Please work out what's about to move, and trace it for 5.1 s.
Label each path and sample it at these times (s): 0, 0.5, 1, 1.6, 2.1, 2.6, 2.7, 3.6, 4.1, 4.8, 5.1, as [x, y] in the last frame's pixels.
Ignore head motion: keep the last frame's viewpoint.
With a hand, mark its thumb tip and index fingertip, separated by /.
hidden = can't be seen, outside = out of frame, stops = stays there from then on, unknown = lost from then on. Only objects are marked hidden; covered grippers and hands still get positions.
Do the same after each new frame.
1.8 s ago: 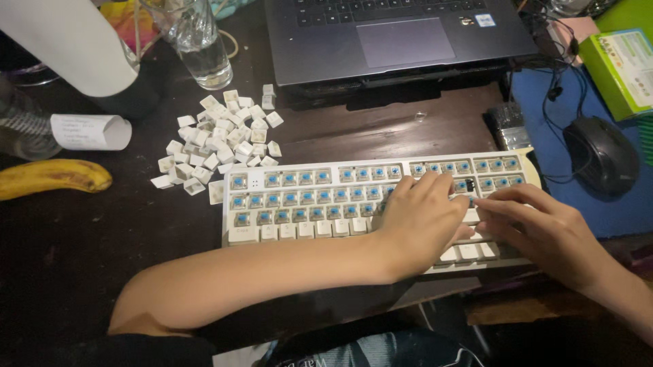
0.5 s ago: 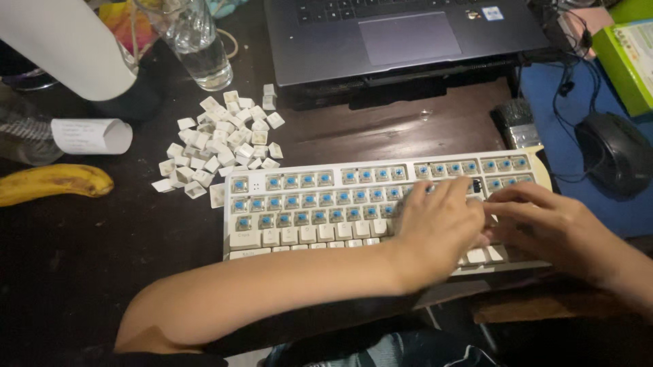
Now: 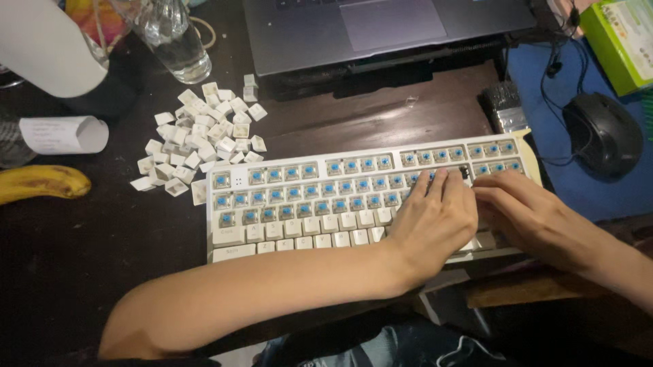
white Caps Lock keycap: [228, 236] [228, 236] [228, 236] [228, 236] [228, 236] [228, 236] [228, 236] [228, 236] [215, 246] stops
left hand: [443, 219]/[458, 183] [460, 221]/[460, 171] [427, 272]/[435, 238] [461, 258]/[452, 226] [323, 251]/[312, 222] [221, 228]/[190, 192] [231, 232]/[203, 194] [215, 252]/[222, 229] [210, 257]/[210, 231] [206, 248]/[207, 235] [208, 256]/[211, 226]
right hand: [485, 222]/[476, 192] [486, 222]/[476, 190] [471, 224]/[452, 190] [470, 224]/[457, 194] [427, 227]/[410, 197] [422, 226]/[409, 203] [424, 224]/[411, 202] [368, 228]/[356, 202] [233, 264]/[230, 236] [239, 250]/[236, 228] [243, 256]/[236, 231]

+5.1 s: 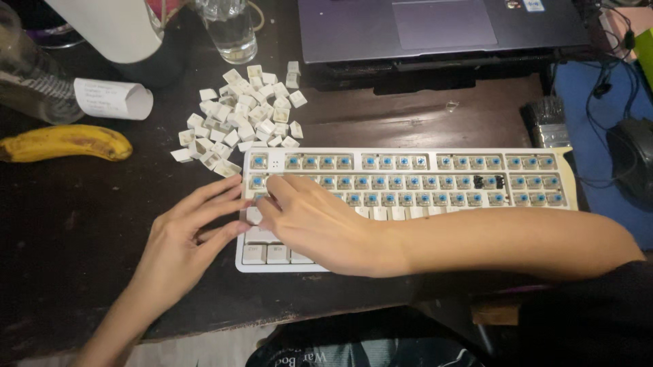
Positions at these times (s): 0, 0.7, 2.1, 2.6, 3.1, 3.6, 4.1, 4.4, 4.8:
white Caps Lock keycap: [254, 215] [251, 211] hidden hidden [474, 116] hidden hidden hidden hidden
left hand: [243, 230]/[249, 201] [241, 222]/[245, 199] [278, 230]/[287, 208] [288, 230]/[292, 207] [285, 226]/[289, 211] [281, 225]/[285, 214] [278, 227]/[284, 212] [278, 228]/[284, 213] [275, 227]/[287, 202]
right hand: [278, 233]/[275, 209] [280, 230]/[270, 203] [311, 232]/[307, 210] [316, 227]/[311, 206] [439, 134]/[433, 120] [436, 161]/[433, 150] [536, 192]/[518, 178] unknown

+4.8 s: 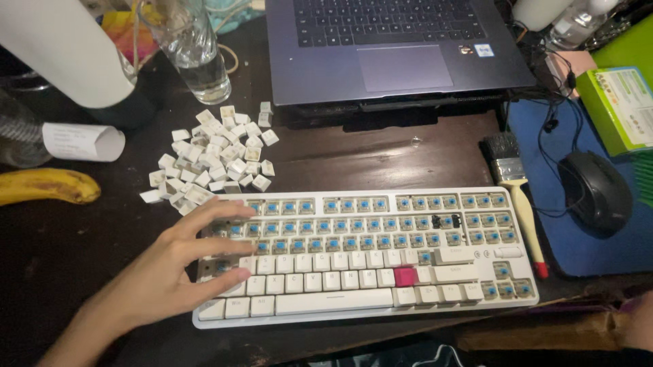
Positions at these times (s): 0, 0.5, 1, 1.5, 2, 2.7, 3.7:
left hand: [244, 274]/[256, 248] [197, 244]/[199, 222] [200, 241]/[207, 218] [162, 189]/[161, 185] [165, 195]/[167, 192] [256, 272]/[261, 257] [293, 350]/[307, 271]
right hand: [596, 188]/[579, 177] [547, 218]/[545, 205] [532, 228]/[524, 206] [523, 104]/[531, 134] [510, 141]/[520, 169] [487, 159]/[495, 176] [416, 178]/[437, 187]

